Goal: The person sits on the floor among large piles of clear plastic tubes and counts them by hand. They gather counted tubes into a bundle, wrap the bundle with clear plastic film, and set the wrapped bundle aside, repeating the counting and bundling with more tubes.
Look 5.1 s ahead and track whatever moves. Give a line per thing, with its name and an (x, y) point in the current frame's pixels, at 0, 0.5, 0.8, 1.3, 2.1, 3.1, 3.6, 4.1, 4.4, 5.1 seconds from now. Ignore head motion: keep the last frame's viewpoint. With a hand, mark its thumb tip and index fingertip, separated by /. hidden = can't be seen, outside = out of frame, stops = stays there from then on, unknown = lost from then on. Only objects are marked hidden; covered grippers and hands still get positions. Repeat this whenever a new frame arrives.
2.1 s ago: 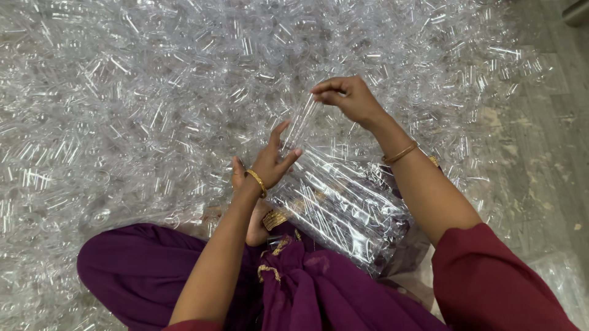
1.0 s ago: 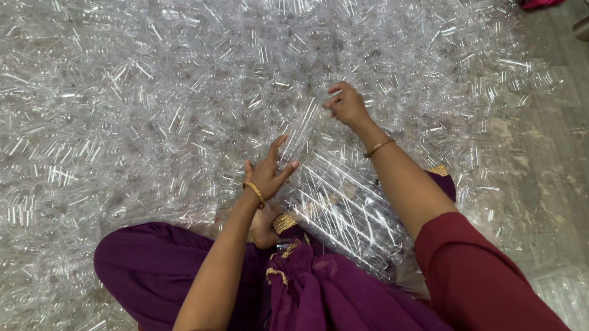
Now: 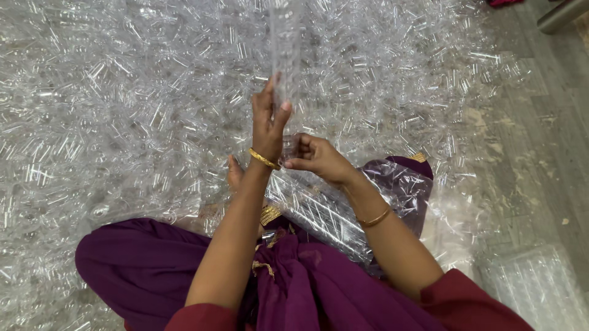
clear plastic bag packed with tubes: (336, 210) (336, 210) (336, 210) (331, 196) (349, 192) (357, 182) (462, 163) outside (365, 226) (580, 312)
stack of clear plastic tubes: (287, 69) (329, 73) (503, 120) (469, 233) (363, 173) hidden hidden hidden hidden hidden
left hand: (286, 105)/(275, 76) (304, 107)/(308, 93) (425, 214)/(420, 195) (409, 206)/(414, 204) (459, 244)/(483, 216) (441, 228)/(455, 215) (373, 200)/(363, 184) outside (326, 186)/(324, 197) (478, 273)/(532, 264)
right hand: (288, 164)/(288, 143) (326, 154)/(332, 132) (448, 186)/(471, 169) (482, 269)/(500, 253) (417, 212)/(425, 194) (490, 160)/(481, 158) outside unknown

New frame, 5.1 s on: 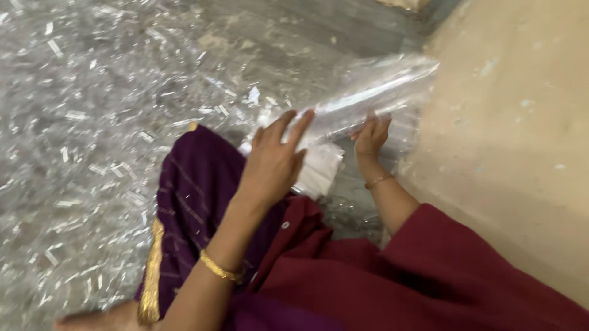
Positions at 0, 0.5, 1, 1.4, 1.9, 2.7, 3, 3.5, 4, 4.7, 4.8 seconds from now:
clear plastic bag packed with tubes: (368, 97) (380, 100) (361, 107) stops
thin clear plastic bag: hidden hidden (293, 152) (294, 148) (177, 202) (121, 274) (135, 257) (163, 233) (171, 233) (178, 227) (179, 226)
left hand: (296, 155)/(300, 116) (234, 175)/(231, 156) (237, 176)/(234, 156) (238, 171)/(233, 154) (96, 229)/(97, 216) outside (51, 324)/(44, 305) (81, 323)/(72, 303) (81, 319)/(65, 308) (67, 298)/(48, 292) (58, 306)/(40, 303)
right hand: (369, 114)/(375, 110) (394, 114)/(379, 128) (288, 138)/(286, 125) (253, 126)/(259, 134) (144, 197)/(134, 189) (122, 195)/(112, 193) (43, 283)/(46, 275) (54, 290)/(57, 286) (63, 288)/(73, 282) (64, 292)/(75, 293) (68, 279)/(82, 286)

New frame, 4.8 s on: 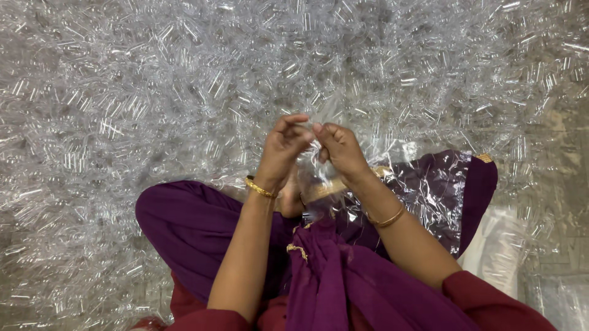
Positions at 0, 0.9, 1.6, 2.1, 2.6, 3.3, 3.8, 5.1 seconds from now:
thin clear plastic bag: (387, 188) (338, 120) (344, 116) (404, 127) (434, 192) (270, 244) (266, 253) (266, 253)
stack of clear plastic tubes: hidden hidden hidden hidden hidden hidden (273, 123) (291, 140)
left hand: (304, 133)/(300, 119) (321, 129)/(349, 78) (380, 126)/(418, 83) (460, 211)/(512, 155) (317, 69)/(302, 75) (279, 137)/(274, 117) (284, 130)/(276, 109) (294, 134)/(297, 116)
right hand: (321, 128)/(319, 139) (354, 115)/(338, 98) (330, 114)/(316, 81) (329, 79)/(319, 45) (312, 106)/(304, 100) (293, 284)/(271, 273) (351, 150)/(354, 138) (318, 120)/(298, 103)

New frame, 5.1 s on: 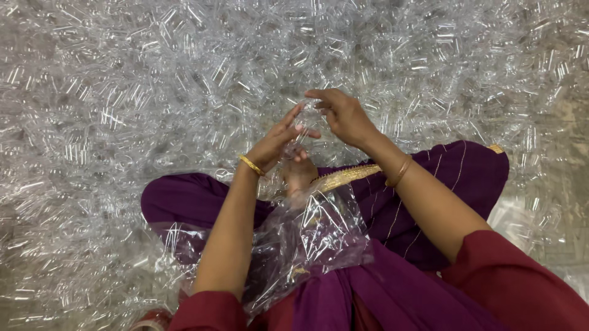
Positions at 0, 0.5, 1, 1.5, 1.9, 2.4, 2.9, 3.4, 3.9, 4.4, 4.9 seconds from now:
stack of clear plastic tubes: (298, 131) (298, 128) (286, 116) (269, 123) (273, 127) (289, 137) (280, 114) (275, 105) (286, 110) (265, 111) (279, 104)
left hand: (301, 124)/(304, 106) (291, 109)/(309, 95) (279, 99)/(288, 87) (253, 104)/(263, 96) (253, 108)/(272, 101) (277, 113)/(293, 106) (284, 135)/(267, 90) (269, 133)/(262, 99) (271, 144)/(267, 109) (250, 145)/(243, 111) (259, 145)/(253, 113)
right hand: (326, 110)/(306, 92) (331, 99)/(314, 88) (344, 92)/(333, 72) (352, 134)/(351, 97) (357, 113)/(358, 93) (343, 84)/(340, 77) (302, 131)/(294, 116) (311, 98)/(297, 88) (313, 96)/(307, 98) (302, 111)/(303, 105) (311, 89)/(307, 83)

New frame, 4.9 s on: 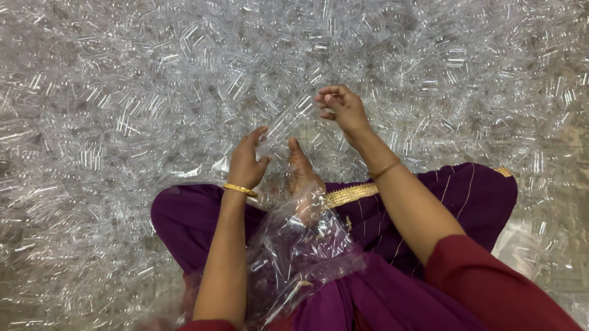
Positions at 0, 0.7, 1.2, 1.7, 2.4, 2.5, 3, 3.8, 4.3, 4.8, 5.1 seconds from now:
thin clear plastic bag: (281, 259) (281, 259) (281, 259) (281, 259) (281, 259) (281, 259) (281, 259) (286, 248) (281, 170) (310, 148) (304, 129)
stack of clear plastic tubes: (290, 118) (299, 118) (287, 118) (304, 109) (275, 59) (264, 48) (277, 52) (311, 58) (364, 55) (401, 108) (381, 142)
left hand: (269, 158)/(265, 126) (268, 158)/(270, 125) (259, 156)/(260, 125) (272, 153)/(269, 121) (289, 119)/(273, 88) (286, 111)/(268, 81) (297, 98)/(279, 64) (301, 141)/(307, 130) (279, 70)/(281, 63) (317, 107)/(320, 96) (350, 131)/(368, 82)
right hand: (322, 105)/(318, 99) (337, 97)/(335, 101) (329, 132)/(328, 124) (347, 90)/(344, 85) (336, 130)/(332, 109) (333, 123)/(342, 103) (309, 131)/(315, 110) (328, 129)/(338, 101) (367, 120)/(378, 95) (448, 149)/(458, 124) (435, 163)/(435, 141)

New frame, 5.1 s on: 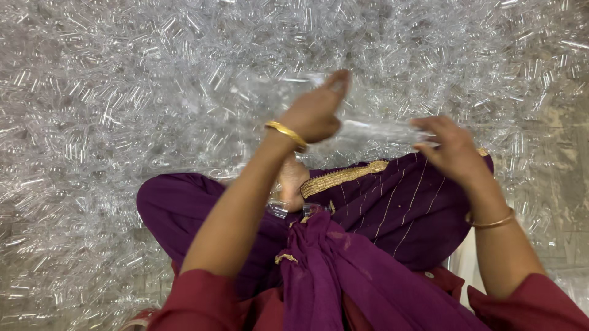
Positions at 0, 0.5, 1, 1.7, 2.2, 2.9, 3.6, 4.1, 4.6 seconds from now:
thin clear plastic bag: (281, 115) (362, 135) (363, 174) (388, 166) (392, 164) (389, 173) (386, 168) stops
stack of clear plastic tubes: (364, 129) (311, 121) (319, 165) (328, 158) (337, 152) (325, 161) stops
stack of clear plastic tubes: hidden hidden hidden hidden hidden hidden (259, 137) (269, 149) (266, 142)
left hand: (329, 118)/(344, 69) (444, 206)/(460, 194) (464, 226)/(479, 224) (331, 96)/(326, 93) (338, 99)/(345, 87) (278, 133)/(270, 128) (256, 139)/(249, 118) (264, 145)/(258, 121) (268, 148)/(257, 124)
right hand: (414, 147)/(414, 124) (330, 178)/(334, 156) (333, 200)/(331, 176) (356, 200)/(344, 170) (361, 185)/(351, 163) (495, 217)/(476, 222) (294, 96)/(277, 81) (277, 131)/(280, 140) (277, 117)/(281, 123)

